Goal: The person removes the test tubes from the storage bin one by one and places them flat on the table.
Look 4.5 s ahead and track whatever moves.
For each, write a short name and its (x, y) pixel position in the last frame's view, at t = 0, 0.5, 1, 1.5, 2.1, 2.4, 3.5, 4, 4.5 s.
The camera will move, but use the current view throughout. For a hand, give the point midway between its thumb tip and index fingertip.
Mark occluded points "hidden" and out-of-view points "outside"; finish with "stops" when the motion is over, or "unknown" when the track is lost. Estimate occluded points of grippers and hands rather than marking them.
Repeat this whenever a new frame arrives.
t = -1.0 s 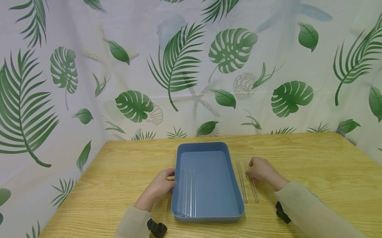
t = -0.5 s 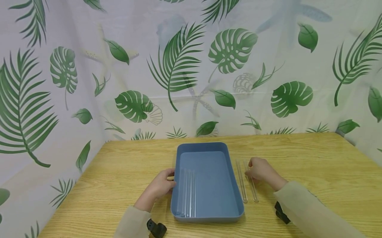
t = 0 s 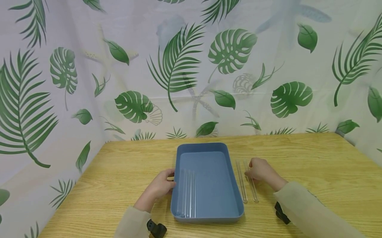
right hand: (250, 168) (251, 167) (251, 167) (251, 167) (251, 162) (250, 158) (230, 161) (218, 174) (211, 182)

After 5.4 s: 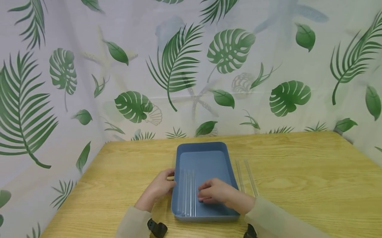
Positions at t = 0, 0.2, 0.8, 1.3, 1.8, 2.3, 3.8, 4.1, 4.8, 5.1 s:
clear glass test tube: (193, 193) (193, 193) (193, 193) (193, 193) (193, 193) (193, 192) (197, 183) (198, 182) (206, 179) (213, 178)
right hand: (203, 187) (202, 186) (201, 187) (200, 186) (199, 186) (197, 185) (200, 174) (202, 173) (210, 170) (216, 169)

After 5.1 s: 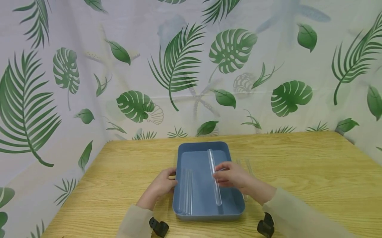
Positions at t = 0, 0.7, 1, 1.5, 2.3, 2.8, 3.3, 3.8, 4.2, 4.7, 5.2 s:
clear glass test tube: (214, 177) (228, 175) (236, 174) (250, 175) (261, 176) (264, 178) stops
right hand: (217, 169) (230, 167) (236, 167) (249, 166) (261, 168) (263, 170) stops

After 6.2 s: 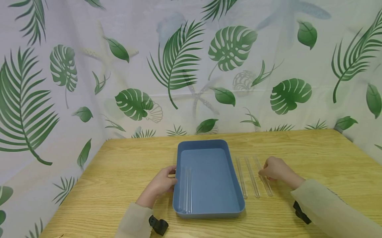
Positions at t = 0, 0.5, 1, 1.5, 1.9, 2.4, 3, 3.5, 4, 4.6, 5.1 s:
right hand: (263, 171) (263, 171) (263, 171) (264, 168) (262, 158) (248, 158) (229, 163) (219, 174) (213, 179) (205, 182) (198, 182)

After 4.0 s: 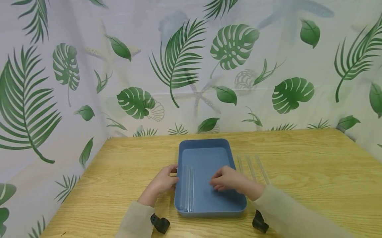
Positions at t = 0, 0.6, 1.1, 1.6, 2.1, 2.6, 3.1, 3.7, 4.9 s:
clear glass test tube: (191, 188) (191, 188) (191, 188) (191, 189) (191, 188) (190, 189) (191, 189) (192, 187) (213, 177)
right hand: (215, 178) (207, 181) (199, 181) (198, 180) (195, 182) (195, 183) (195, 182) (196, 179) (216, 168)

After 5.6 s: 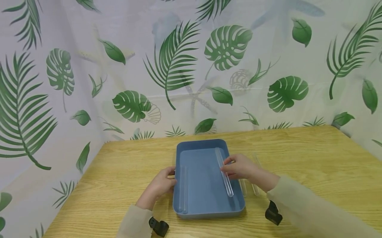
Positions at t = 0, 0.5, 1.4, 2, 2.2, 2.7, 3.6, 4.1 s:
clear glass test tube: (224, 173) (230, 174) (244, 173) (257, 174) (262, 174) (268, 175) (273, 174) (273, 172)
right hand: (225, 164) (231, 165) (244, 164) (256, 165) (259, 165) (265, 165) (270, 165) (270, 165)

